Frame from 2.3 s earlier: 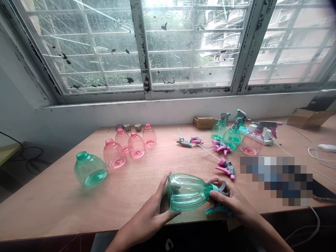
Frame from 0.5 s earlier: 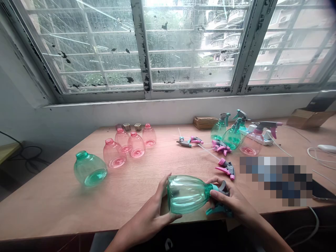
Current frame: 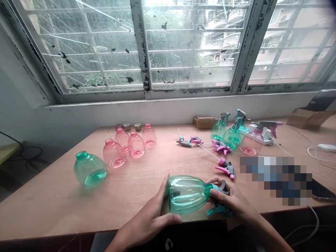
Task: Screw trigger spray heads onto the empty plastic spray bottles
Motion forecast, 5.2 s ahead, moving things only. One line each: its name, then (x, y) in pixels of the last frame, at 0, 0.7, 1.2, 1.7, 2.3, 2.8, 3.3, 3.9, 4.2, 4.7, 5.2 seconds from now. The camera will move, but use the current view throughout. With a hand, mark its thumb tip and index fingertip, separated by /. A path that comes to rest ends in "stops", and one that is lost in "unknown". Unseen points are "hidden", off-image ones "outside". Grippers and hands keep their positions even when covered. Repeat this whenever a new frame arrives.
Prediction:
left hand: (180, 218)/(169, 174) (179, 215)/(167, 172) (178, 215)/(169, 172) (178, 216)/(169, 172) (176, 213)/(169, 171) (176, 210)/(168, 170) (176, 205)/(169, 175) (178, 208)/(168, 172) (178, 208)/(169, 171) (178, 206)/(171, 173) (178, 210)/(168, 171)

